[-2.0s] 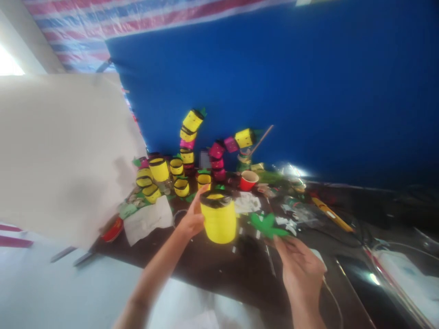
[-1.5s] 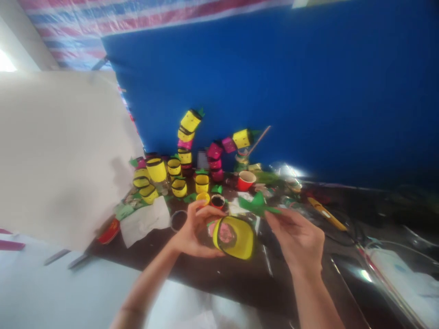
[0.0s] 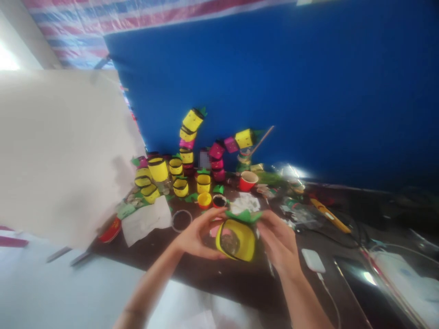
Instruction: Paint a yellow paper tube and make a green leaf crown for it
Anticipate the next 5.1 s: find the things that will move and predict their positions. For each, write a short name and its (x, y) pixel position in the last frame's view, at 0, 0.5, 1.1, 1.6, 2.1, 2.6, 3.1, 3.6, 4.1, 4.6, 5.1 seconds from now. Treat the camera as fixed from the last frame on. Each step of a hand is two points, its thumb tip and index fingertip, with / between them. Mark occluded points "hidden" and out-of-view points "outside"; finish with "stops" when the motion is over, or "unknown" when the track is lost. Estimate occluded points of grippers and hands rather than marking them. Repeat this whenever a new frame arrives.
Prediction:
yellow tube with black rim: (236, 239) (234, 236) (231, 229) (209, 175) (206, 174) stops
green paper leaf crown: (244, 216) (243, 216) (238, 209) (207, 157) stops
notched green paper scrap: hidden hidden hidden (209, 218) (209, 218) (209, 218) (209, 218) (208, 216) (206, 214) (206, 215) (198, 215)
left hand: (222, 263)/(223, 211) (221, 262)/(223, 217) (223, 252)/(221, 213) (209, 181)/(200, 165) (205, 178)/(199, 163) (205, 181)/(196, 164) (205, 214)/(209, 212) (216, 238)/(222, 231) (212, 235)/(217, 231) (213, 234)/(215, 233) (196, 228)/(203, 226)
right hand: (256, 222)/(250, 219) (263, 227)/(251, 217) (276, 232)/(255, 209) (297, 245)/(286, 232) (309, 257)/(301, 243) (291, 251)/(291, 243) (254, 241)/(251, 244) (244, 212)/(237, 205) (239, 215)/(238, 217) (239, 213)/(240, 219) (247, 205)/(244, 206)

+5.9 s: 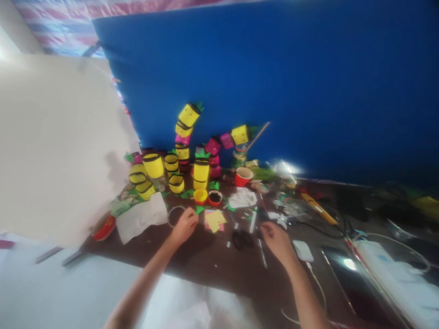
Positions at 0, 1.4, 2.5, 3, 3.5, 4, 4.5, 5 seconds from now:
small yellow paper sheet: (215, 220) (215, 217) (205, 214) (212, 220) (214, 220) (215, 221) stops
slim silver pen: (263, 253) (248, 237) (251, 237) (253, 237) (253, 237) (257, 241) (253, 236) (234, 213)
left hand: (195, 219)/(197, 226) (213, 230)/(211, 232) (199, 212)/(200, 214) (209, 215)/(211, 215) (207, 223)/(207, 227) (211, 223)/(211, 222) (215, 231)/(212, 220) (218, 233)/(213, 218)
right hand: (264, 227)/(261, 224) (251, 232)/(251, 227) (253, 232)/(253, 228) (254, 232)/(253, 227) (254, 231)/(253, 227) (253, 231)/(251, 228) (237, 219)/(235, 220) (217, 203)/(222, 213)

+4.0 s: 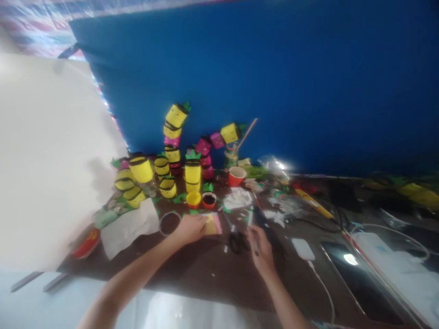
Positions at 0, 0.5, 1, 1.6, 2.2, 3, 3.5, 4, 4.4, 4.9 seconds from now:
slim silver pen: (254, 242) (248, 236) (227, 213) stops
left hand: (205, 227)/(205, 226) (210, 235)/(206, 224) (213, 238)/(207, 221) (212, 238)/(209, 222) stops
right hand: (249, 232)/(247, 229) (231, 220)/(229, 222) (210, 205)/(216, 216) (210, 209)/(217, 218) stops

